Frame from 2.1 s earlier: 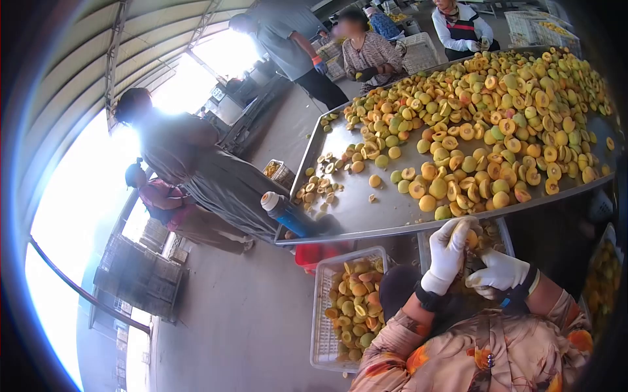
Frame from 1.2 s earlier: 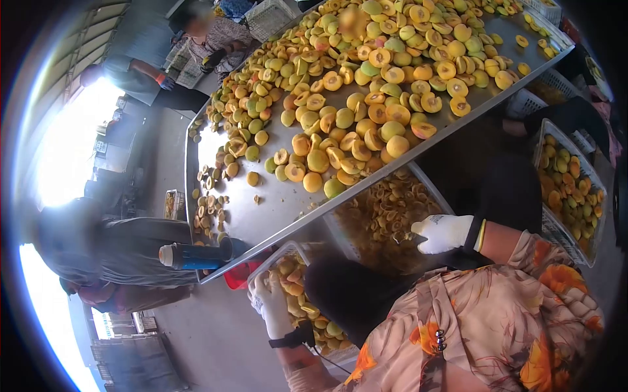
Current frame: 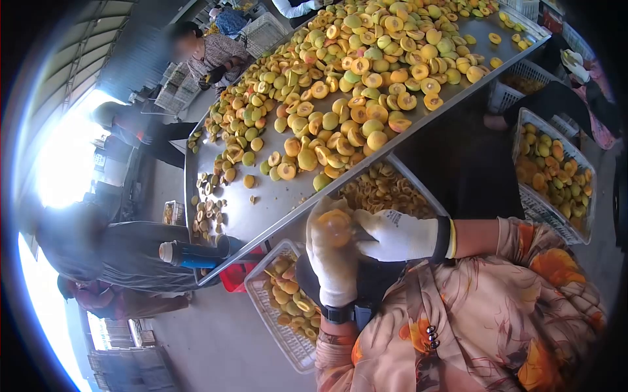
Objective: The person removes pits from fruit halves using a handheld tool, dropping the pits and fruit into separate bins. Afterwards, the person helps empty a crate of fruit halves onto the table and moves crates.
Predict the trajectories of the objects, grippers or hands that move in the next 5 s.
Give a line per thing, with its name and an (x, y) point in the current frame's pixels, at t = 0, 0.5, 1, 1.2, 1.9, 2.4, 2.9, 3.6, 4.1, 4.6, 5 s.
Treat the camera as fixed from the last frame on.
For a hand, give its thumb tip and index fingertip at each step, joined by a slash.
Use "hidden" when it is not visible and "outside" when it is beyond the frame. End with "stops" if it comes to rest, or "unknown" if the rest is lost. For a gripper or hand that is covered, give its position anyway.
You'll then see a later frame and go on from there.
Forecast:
metal pitting tool: (359, 233) (359, 249) (366, 243) (368, 234) (388, 227) (387, 219) (376, 229) (384, 222) stops
yellow peach half: (334, 226) (334, 233) (348, 220) (347, 216) hidden hidden hidden hidden hidden hidden hidden
yellow peach half: (286, 171) (286, 171) (286, 171) (286, 171) (286, 171) (283, 183) (218, 208) hidden hidden hidden hidden
left hand: (314, 224)/(326, 200) (309, 233)/(324, 214) (329, 211)/(343, 199) (335, 204)/(346, 193) (283, 179)/(269, 172) (284, 185)/(276, 186) (222, 201)/(225, 203) (281, 162)/(276, 161) (216, 201)/(209, 200) (217, 205)/(214, 204) (275, 159)/(267, 150)
right hand: (359, 245)/(356, 230) (358, 261)/(349, 245) (376, 268)/(372, 264) (390, 263)/(392, 262) (398, 230)/(397, 226) (393, 225)/(393, 218) (386, 235)/(388, 228) (391, 226)/(392, 219) (383, 228)/(388, 223) stops

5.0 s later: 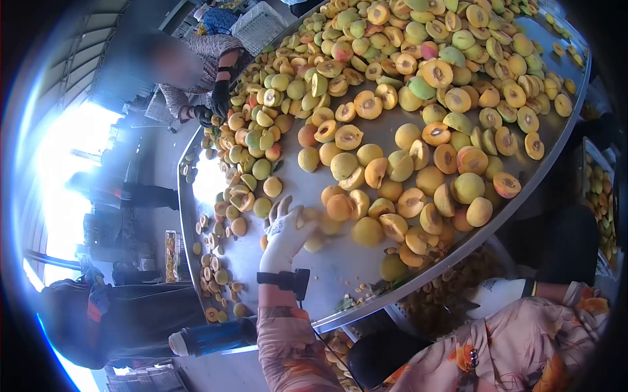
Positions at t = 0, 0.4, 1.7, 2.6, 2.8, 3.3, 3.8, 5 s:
metal pitting tool: (463, 307) (470, 308) outside outside outside (482, 336) (476, 311) (490, 389)
yellow peach half: (310, 231) (314, 245) outside outside outside outside hidden hidden
yellow peach half: hidden hidden (367, 232) (367, 232) (367, 232) (367, 232) (367, 232) (460, 378)
left hand: (310, 223)/(295, 206) (324, 247)/(307, 234) outside outside/(499, 385) outside outside/(359, 388) (375, 272)/(359, 244) outside/(475, 381)
right hand: (470, 316)/(467, 306) (474, 325)/(474, 308) outside outside outside (487, 348)/(487, 332) (487, 317)/(484, 305) outside/(484, 386)

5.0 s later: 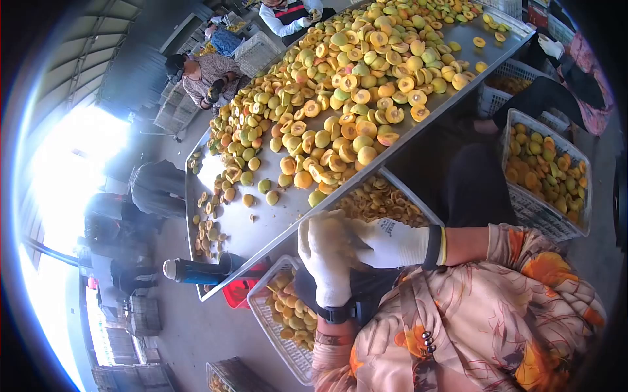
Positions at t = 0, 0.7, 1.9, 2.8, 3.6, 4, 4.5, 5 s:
metal pitting tool: (357, 242) (352, 251) (380, 240) (359, 249) (355, 247) (371, 238) (372, 243) (378, 226)
yellow peach half: (303, 179) (303, 179) (303, 177) (332, 230) (341, 226) (354, 217) (303, 245) hidden
left hand: (313, 223)/(326, 212) (302, 226)/(324, 217) (310, 182)/(299, 171) (311, 236)/(320, 220) (326, 219)/(336, 211) (346, 209)/(360, 206) (272, 247)/(295, 232) (279, 231)/(273, 228)
right hand: (357, 249)/(347, 233) (348, 263)/(333, 253) (390, 241)/(388, 237) (356, 256)/(357, 246) (363, 260)/(352, 249) (378, 267)/(384, 263) (390, 252)/(390, 249) (392, 229)/(392, 225)

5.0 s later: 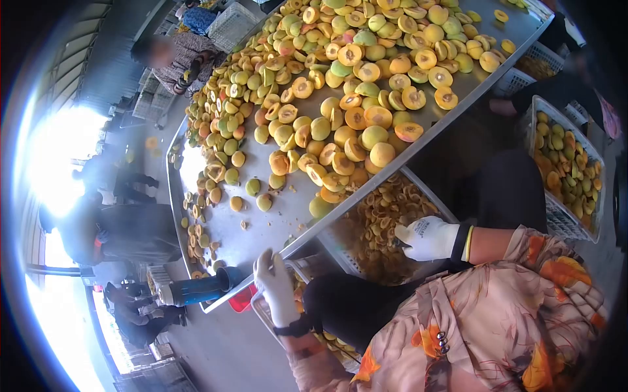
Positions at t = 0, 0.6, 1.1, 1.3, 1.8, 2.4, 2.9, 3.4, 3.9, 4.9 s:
metal pitting tool: (397, 243) (399, 238) (369, 298) (371, 310) (370, 309) (376, 310) (375, 315) (373, 311) (380, 292) (403, 250)
yellow peach half: (317, 173) (304, 195) (336, 292) (340, 303) (339, 302) (342, 308) (344, 311) (353, 297) (307, 318) hidden
green peach half: (320, 207) (320, 207) (320, 207) (320, 207) (320, 207) (320, 207) (320, 207) (320, 207) (320, 207) (294, 215)
left hand: (279, 257)/(271, 251) (307, 194)/(291, 187) (319, 295)/(323, 267) (315, 315)/(325, 284) (318, 314)/(324, 288) (318, 314)/(335, 294) (314, 319)/(330, 292) (320, 300)/(345, 276) (289, 312)/(299, 298) (300, 219)/(285, 208)
right hand: (415, 248)/(413, 241) (402, 250)/(403, 236) (367, 306)/(363, 295) (368, 318)/(365, 302) (376, 316)/(375, 303) (378, 316)/(378, 302) (372, 330)/(348, 320) (381, 335)/(380, 328) (398, 313)/(404, 302) (407, 262)/(405, 244)

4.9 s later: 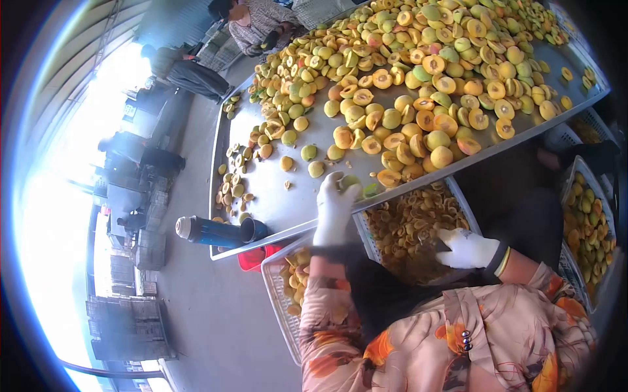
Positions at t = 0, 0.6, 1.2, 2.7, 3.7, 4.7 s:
metal pitting tool: (438, 246) (419, 272) (408, 291) (415, 264) (441, 260) (422, 256)
green peach half: (349, 184) (398, 270) (393, 282) (413, 246) hidden hidden
yellow peach half: (389, 177) (389, 177) (389, 177) (389, 177) (389, 177) (388, 228)
left hand: (356, 188)/(343, 175) (376, 260)/(393, 233) (367, 271)/(381, 250) (383, 231)/(393, 217) (310, 264)/(302, 261) (393, 234)/(389, 215)
right hand: (439, 257)/(441, 242) (414, 278)/(416, 267) (402, 301)/(392, 288) (416, 283)/(414, 277) (455, 270)/(452, 263) (418, 271)/(419, 254)

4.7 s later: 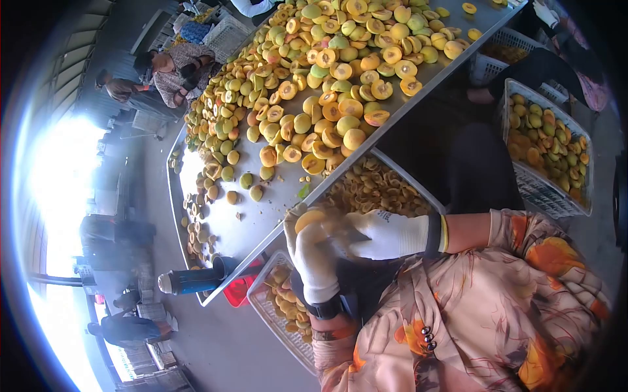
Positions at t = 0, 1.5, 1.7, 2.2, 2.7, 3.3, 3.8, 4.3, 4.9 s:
metal pitting tool: (351, 235) (355, 264) (361, 253) (386, 229) (375, 209) (362, 251) (359, 259) (374, 259) (384, 226)
yellow peach half: (311, 221) (324, 244) (336, 230) hidden hidden hidden hidden hidden hidden
yellow peach half: (313, 164) (313, 164) (313, 164) (313, 164) (305, 172) (328, 238) (329, 235) (338, 223) hidden
left hand: (313, 225)/(306, 210) (301, 243)/(321, 224) (305, 227)/(329, 213) (280, 227)/(265, 223) (313, 169)/(307, 167) (306, 235)/(320, 216) (307, 230)/(328, 217) (306, 220)/(337, 199) (272, 266)/(264, 266)
right hand: (352, 249)/(349, 234) (348, 279)/(346, 273) (377, 279)/(379, 279) (398, 231)/(394, 225) (382, 218)/(382, 208) (353, 258)/(349, 246) (355, 278)/(340, 270) (400, 282)/(403, 278) (396, 234)/(393, 226)

